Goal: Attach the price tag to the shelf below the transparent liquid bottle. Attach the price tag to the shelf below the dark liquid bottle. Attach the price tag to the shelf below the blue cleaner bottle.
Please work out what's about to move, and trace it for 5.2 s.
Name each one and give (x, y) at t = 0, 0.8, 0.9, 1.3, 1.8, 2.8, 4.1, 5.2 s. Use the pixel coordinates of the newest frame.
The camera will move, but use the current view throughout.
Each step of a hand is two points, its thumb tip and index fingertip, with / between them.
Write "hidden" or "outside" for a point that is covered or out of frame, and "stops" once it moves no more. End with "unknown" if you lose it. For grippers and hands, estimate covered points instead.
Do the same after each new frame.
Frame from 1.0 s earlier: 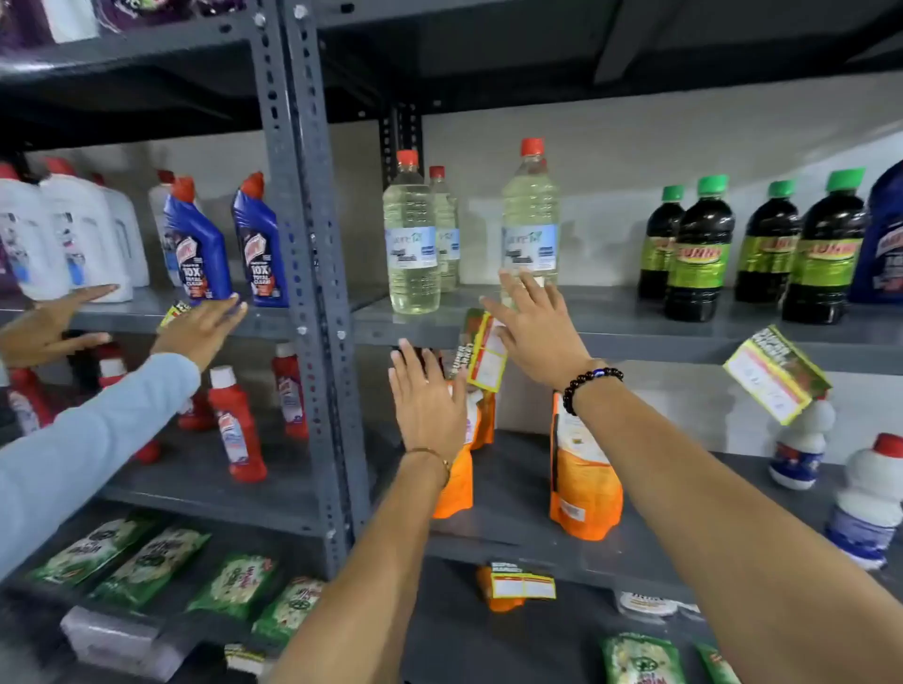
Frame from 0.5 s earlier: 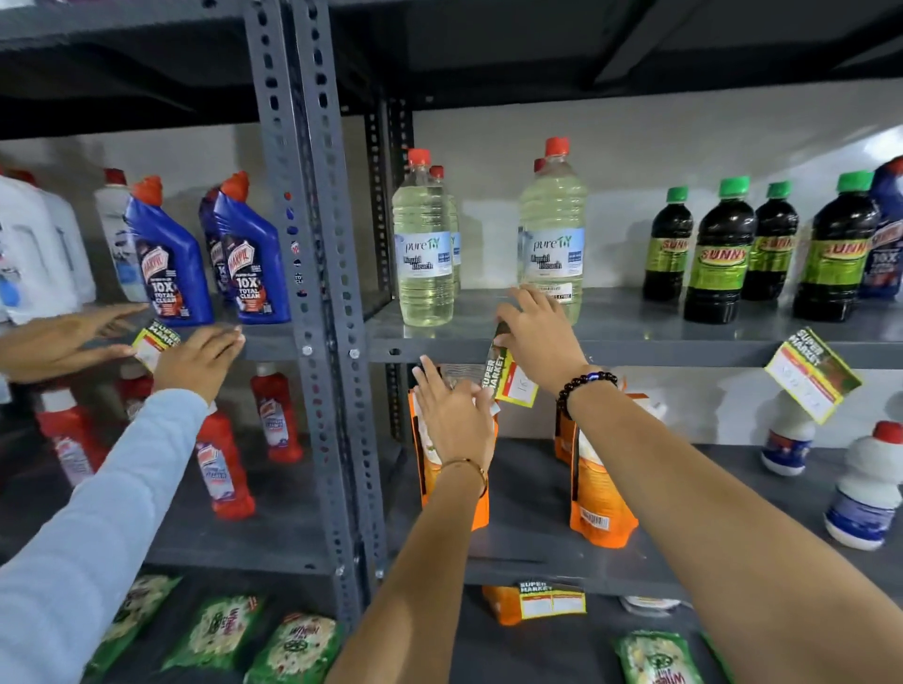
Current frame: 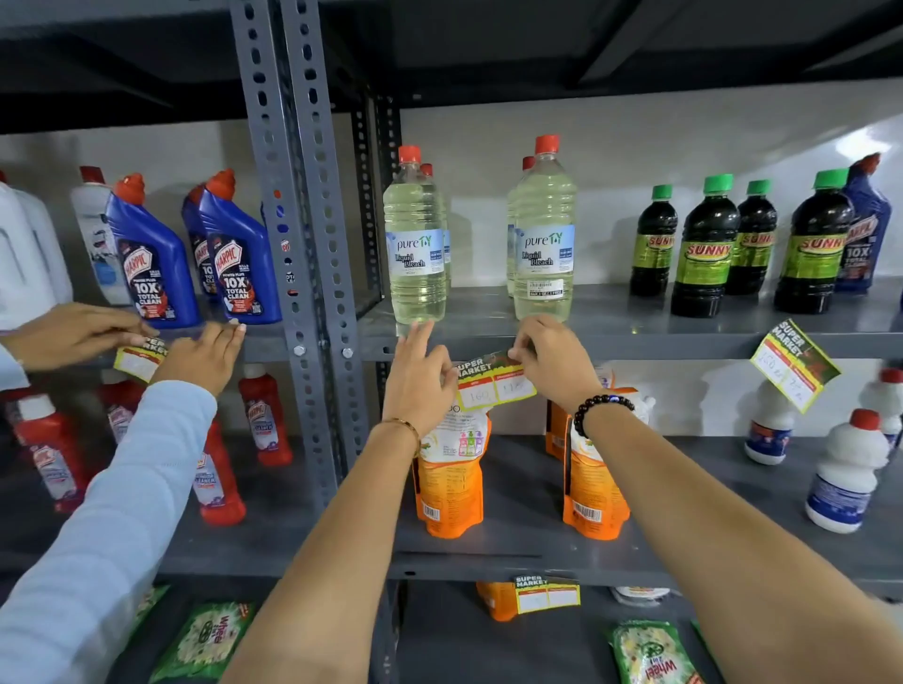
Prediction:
yellow supermarket price tag: (492, 382) (480, 365) (480, 364) (482, 367) (500, 366) (500, 366) (500, 366) hidden
yellow supermarket price tag: (793, 364) (793, 364) (793, 364) (793, 364) (793, 364) (797, 373) (821, 365) (817, 364)
left hand: (448, 366)/(443, 377) (444, 335)/(438, 344) (443, 335)/(439, 344) (471, 338)/(439, 327) (488, 341)/(461, 315) (794, 324)/(779, 325) (801, 334)/(775, 324) outside
right hand: (516, 350)/(524, 353) (511, 333)/(519, 338) (511, 333)/(520, 338) (490, 338)/(522, 330) (538, 341)/(543, 321) (831, 364)/(826, 365) (841, 333)/(867, 329) outside

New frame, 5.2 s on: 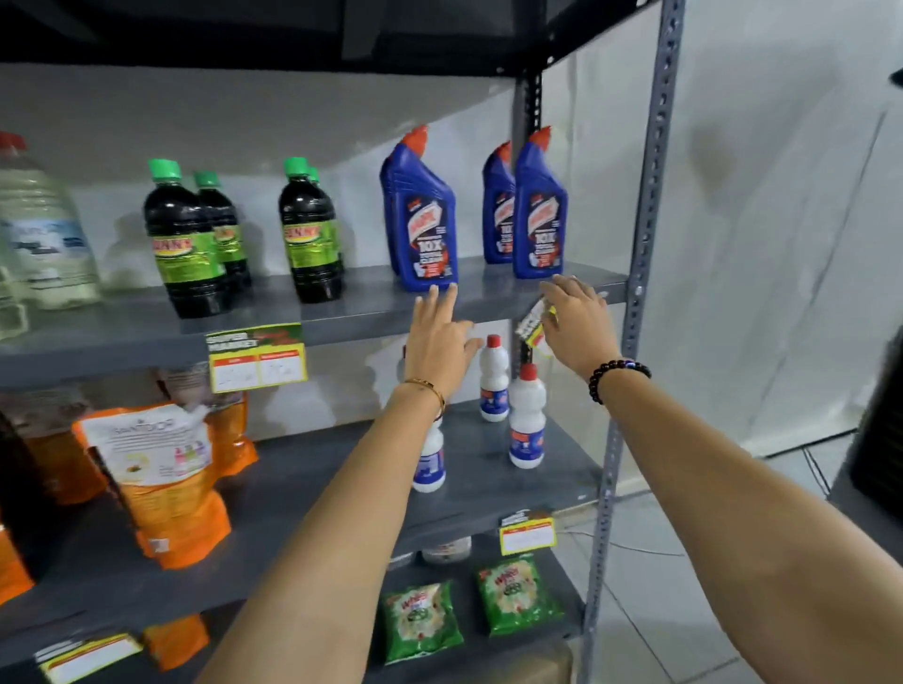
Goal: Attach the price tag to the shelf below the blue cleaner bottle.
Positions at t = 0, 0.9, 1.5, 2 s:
yellow supermarket price tag: (533, 323) (560, 322) (533, 317) (530, 317)
left hand: (479, 335)/(469, 319) (516, 314)/(509, 319) (489, 298)/(480, 302) (494, 294)/(471, 289)
right hand: (551, 310)/(543, 281) (572, 294)/(571, 299) (548, 298)/(548, 297) (541, 293)/(553, 285)

